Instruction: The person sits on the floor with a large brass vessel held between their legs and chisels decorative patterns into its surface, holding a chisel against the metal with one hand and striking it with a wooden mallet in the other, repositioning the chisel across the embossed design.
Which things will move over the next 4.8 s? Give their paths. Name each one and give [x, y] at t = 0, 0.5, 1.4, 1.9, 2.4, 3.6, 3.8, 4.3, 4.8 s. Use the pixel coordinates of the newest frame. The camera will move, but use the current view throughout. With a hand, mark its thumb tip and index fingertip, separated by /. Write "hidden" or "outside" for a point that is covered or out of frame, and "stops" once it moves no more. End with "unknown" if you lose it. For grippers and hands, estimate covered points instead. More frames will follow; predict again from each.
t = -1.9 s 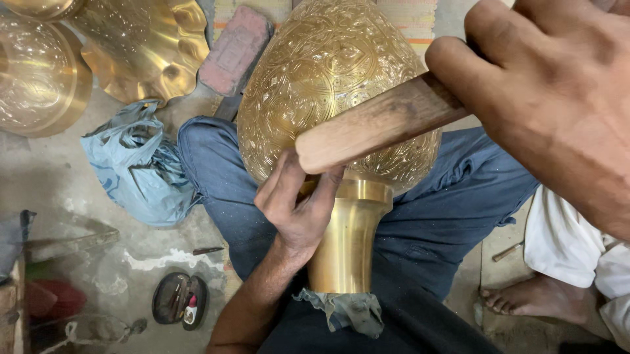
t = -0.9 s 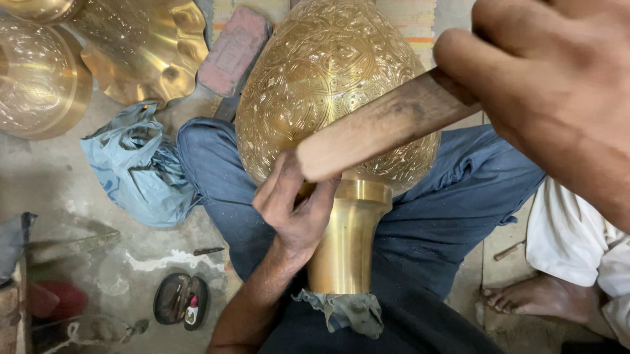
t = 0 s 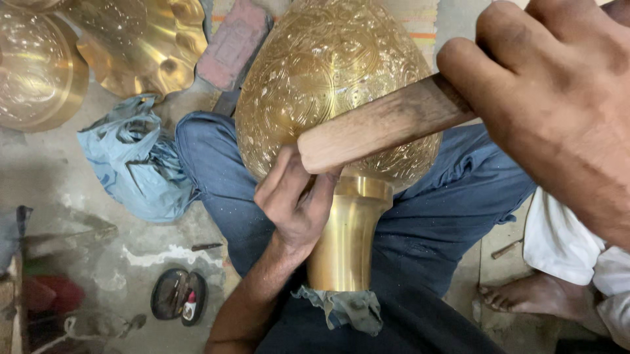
wooden mallet stick: [438, 102] [442, 106] [449, 113] [423, 116] [440, 123] [445, 119] [447, 118] [444, 107] [428, 108]
left hand: [333, 161]/[321, 149] [332, 166]/[313, 147] [329, 169]/[317, 155] [326, 169]/[316, 160] [330, 169]/[321, 153] [330, 173]/[322, 163] [329, 172]/[325, 158] [322, 176]/[322, 162] [319, 171]/[323, 156]
right hand: [486, 107]/[463, 60] [467, 107]/[448, 60] [459, 102]/[442, 60] [452, 107]/[433, 65] [458, 109]/[447, 67] [449, 101]/[442, 67] [464, 107]/[444, 65] [443, 96]/[443, 60] [446, 92]/[443, 65]

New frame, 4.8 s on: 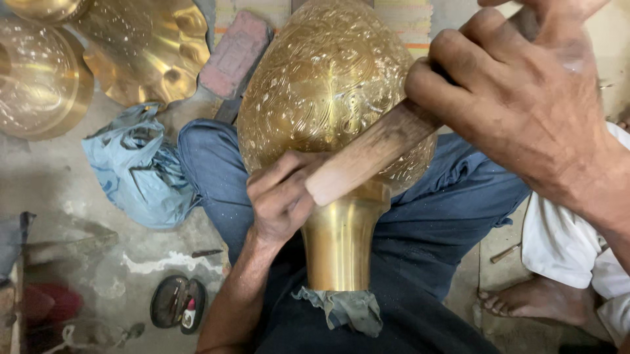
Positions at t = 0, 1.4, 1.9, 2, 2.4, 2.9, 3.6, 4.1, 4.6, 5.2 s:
wooden mallet stick: [423, 113] [413, 113] [405, 118] [390, 129] [407, 132] [405, 138] [422, 132] [424, 136] [441, 161] [434, 142]
left hand: [319, 175]/[322, 161] [296, 174]/[287, 166] [304, 175]/[293, 170] [304, 178]/[295, 172] [307, 179]/[299, 169] [306, 176]/[304, 167] [328, 182]/[313, 173] [324, 180]/[314, 166] [330, 178]/[321, 162] [330, 181]/[321, 160]
right hand: [440, 97]/[436, 71] [418, 85]/[413, 77] [397, 79]/[409, 91] [397, 96]/[403, 90] [403, 110]/[408, 97] [405, 104]/[416, 94] [436, 112]/[415, 77] [449, 125]/[435, 93] [458, 147]/[446, 97] [458, 133]/[445, 94]

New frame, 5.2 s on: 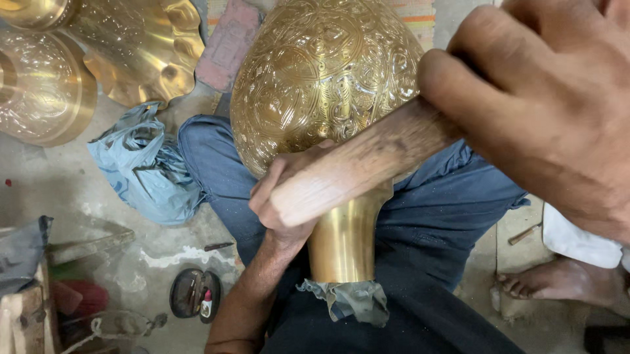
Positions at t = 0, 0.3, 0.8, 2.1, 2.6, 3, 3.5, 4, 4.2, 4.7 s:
wooden mallet stick: [433, 123] [429, 119] [424, 122] [433, 134] [427, 128] [423, 128] [411, 133] [404, 128] [399, 140] [394, 144]
left hand: [330, 170]/[319, 148] [327, 170]/[317, 153] [323, 174]/[312, 159] [319, 171]/[308, 157] [335, 167]/[321, 150] [328, 171]/[319, 156] [322, 179]/[310, 160] [314, 177]/[305, 160] [308, 177]/[297, 159] [301, 183]/[293, 163]
right hand: [460, 111]/[441, 69] [439, 100]/[432, 60] [450, 107]/[437, 68] [446, 98]/[432, 66] [436, 102]/[424, 66] [442, 111]/[427, 77] [415, 117]/[418, 83] [409, 110]/[431, 91] [401, 102]/[409, 83] [406, 116]/[421, 95]

